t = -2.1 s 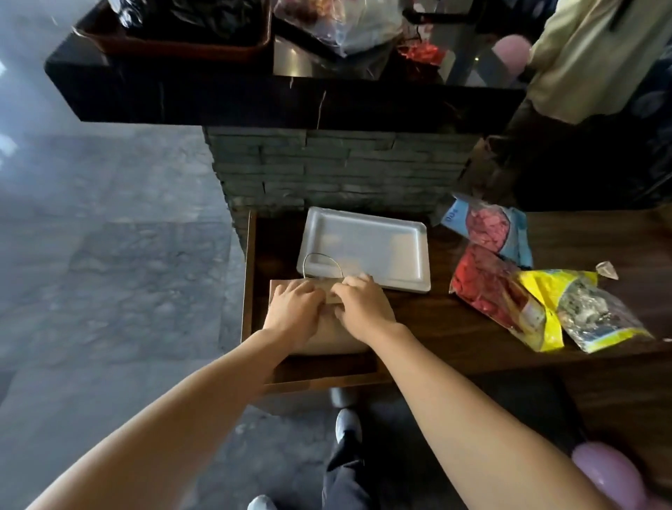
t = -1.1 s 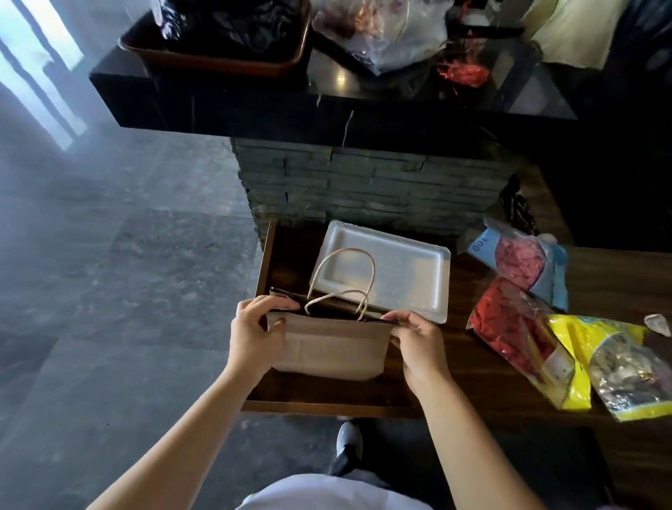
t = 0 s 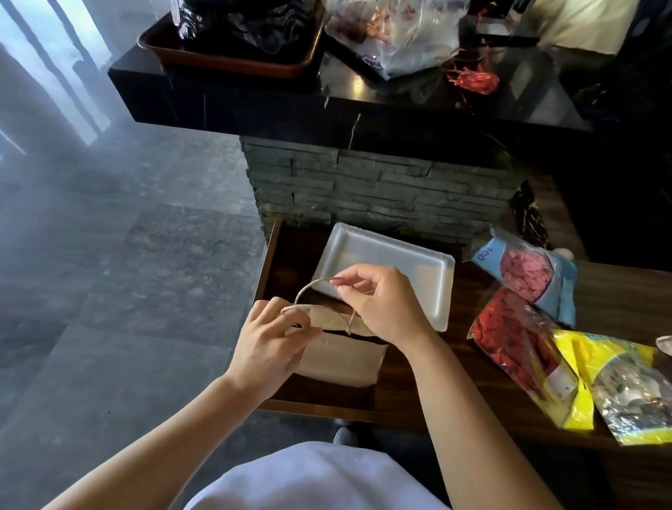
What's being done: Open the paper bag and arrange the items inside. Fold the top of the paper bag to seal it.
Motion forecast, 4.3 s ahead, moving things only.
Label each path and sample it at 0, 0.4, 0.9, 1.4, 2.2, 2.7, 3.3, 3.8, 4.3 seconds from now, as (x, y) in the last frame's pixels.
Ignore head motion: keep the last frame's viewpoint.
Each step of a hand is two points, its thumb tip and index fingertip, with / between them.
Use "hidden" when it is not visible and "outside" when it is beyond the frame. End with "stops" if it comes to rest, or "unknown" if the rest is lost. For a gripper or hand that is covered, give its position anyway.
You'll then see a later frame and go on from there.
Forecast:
brown paper bag: (336, 347) (344, 330) (361, 317) (341, 303) (302, 292) (307, 318) (319, 344) (335, 344) (339, 354)
orange-red box with barcode: hidden hidden (344, 366) (344, 366) (344, 366) (344, 366) (344, 366) (336, 367) (327, 368)
dark red box: hidden (352, 328) (352, 328) hidden hidden hidden (328, 340) stops
left hand: (305, 330)/(320, 329) (303, 324)/(306, 329) (333, 339)/(329, 309) (322, 339)/(352, 328) (313, 335)/(321, 339) (330, 355)/(330, 363) (334, 389)/(312, 404) unknown
right hand: (340, 283)/(332, 280) (366, 241)/(351, 250) (368, 221)/(368, 240) (346, 283)/(333, 292) (322, 346)/(325, 295) (336, 333)/(331, 338) (343, 339)/(337, 328) (345, 337)/(346, 329) (341, 328)/(341, 329)

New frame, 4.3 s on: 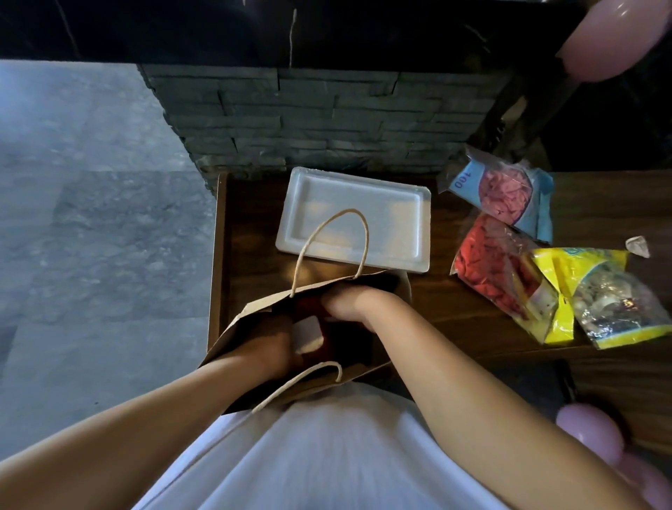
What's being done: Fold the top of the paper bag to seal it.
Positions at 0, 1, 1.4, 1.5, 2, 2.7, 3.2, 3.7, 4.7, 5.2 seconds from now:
brown paper bag: (320, 339) (313, 318) stops
orange-red box with barcode: (311, 339) (320, 343) (317, 339) (320, 339) (317, 353) (317, 345) (315, 338) (320, 338) (328, 346) (324, 343)
small bottle with beige cap: hidden hidden hidden hidden hidden hidden hidden hidden (298, 339) (298, 314)
dark red box: (309, 306) hidden hidden hidden (329, 314) hidden hidden hidden hidden hidden
left hand: (307, 351)/(295, 337) (298, 334)/(306, 340) (303, 308)/(300, 310) (308, 315)/(304, 317) (310, 331)/(293, 333) (295, 310)/(295, 315) (295, 317)/(290, 316) (299, 305)/(291, 303) (306, 307)/(302, 320) (313, 340)/(304, 289)
right hand: (319, 296)/(319, 294) (325, 313)/(329, 315) (344, 335)/(335, 318) (353, 346)/(339, 311) (348, 354)/(335, 320) (347, 352)/(335, 327) (336, 336)/(333, 330) (338, 322)/(340, 327) (330, 349)/(330, 335) (337, 345)/(335, 338)

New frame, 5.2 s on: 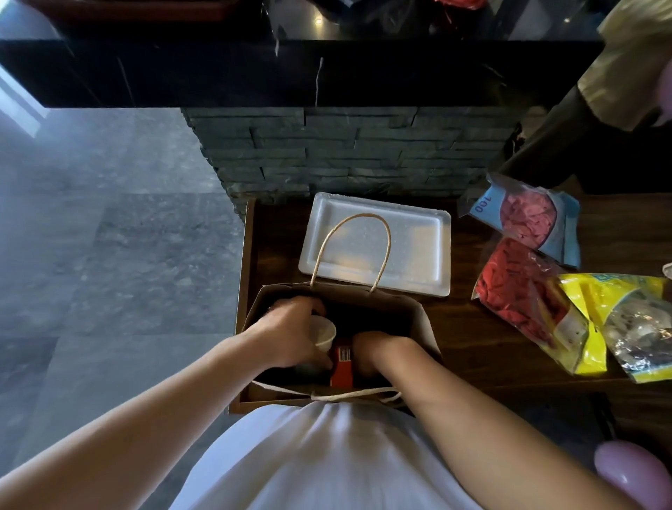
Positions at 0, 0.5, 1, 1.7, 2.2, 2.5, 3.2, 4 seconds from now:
brown paper bag: (339, 342) (339, 342) (339, 342) (323, 349) (328, 347) (329, 346) (337, 337) (317, 376)
orange-red box with barcode: (343, 366) (342, 364) (348, 353) (348, 353) hidden hidden hidden hidden
small bottle with beige cap: (319, 338) (305, 345) (290, 353) hidden hidden hidden hidden hidden
left hand: (334, 364)/(325, 312) (303, 332)/(319, 318) (196, 373)/(225, 336) (263, 372)/(264, 366) (290, 333)/(289, 310) (331, 356)/(329, 349) (274, 362)/(296, 342) (276, 373)/(289, 347)
right hand: (357, 369)/(355, 361) (359, 370)/(354, 359) (454, 386)/(439, 345) (396, 376)/(392, 356) (380, 334)/(396, 313) (333, 352)/(331, 346) (374, 363)/(367, 327) (378, 361)/(366, 338)

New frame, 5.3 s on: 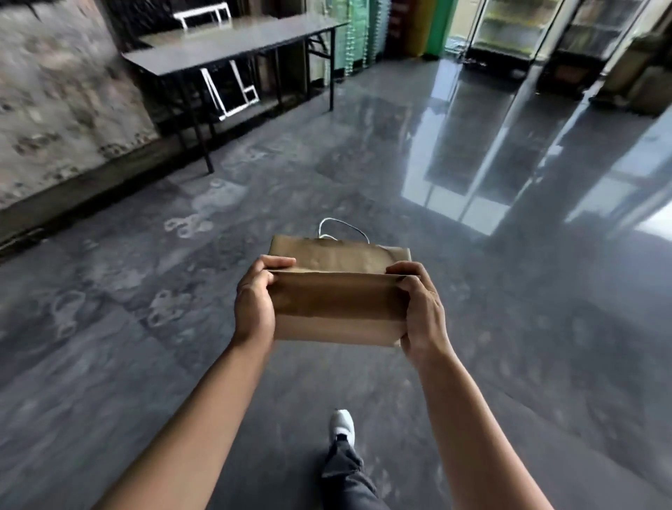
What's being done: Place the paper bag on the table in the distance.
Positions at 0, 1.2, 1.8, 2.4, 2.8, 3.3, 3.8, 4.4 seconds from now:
brown paper bag: (338, 291) (256, 55) (263, 26) (243, 9) outside outside outside outside
left hand: (272, 278)/(296, 264) (223, 55)/(233, 48) (237, 24)/(244, 20) (221, 9)/(226, 5) outside outside outside outside
right hand: (396, 285)/(384, 276) (281, 43)/(274, 40) (282, 18)/(277, 19) (258, 0)/(254, 1) outside outside outside outside

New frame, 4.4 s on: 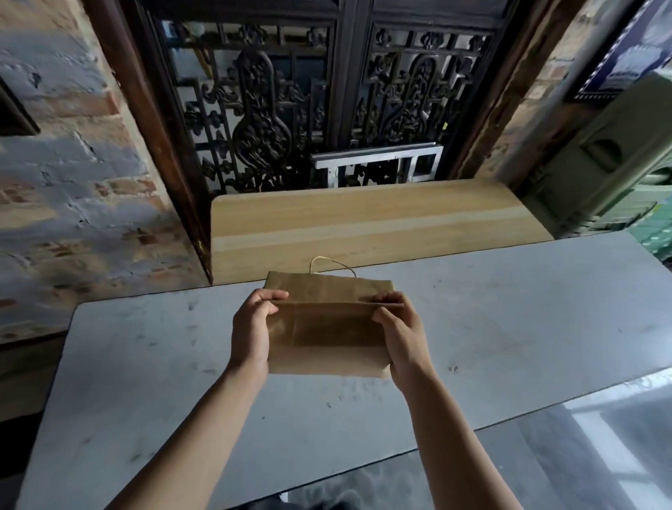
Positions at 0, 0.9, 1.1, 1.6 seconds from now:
brown paper bag: (328, 324) (451, 288) (459, 289) (439, 302)
left hand: (276, 310)/(290, 297) (414, 284)/(421, 274) (425, 289)/(431, 278) (412, 310)/(417, 301)
right hand: (374, 319)/(370, 303) (477, 276)/(471, 269) (480, 278)/(477, 270) (464, 300)/(459, 294)

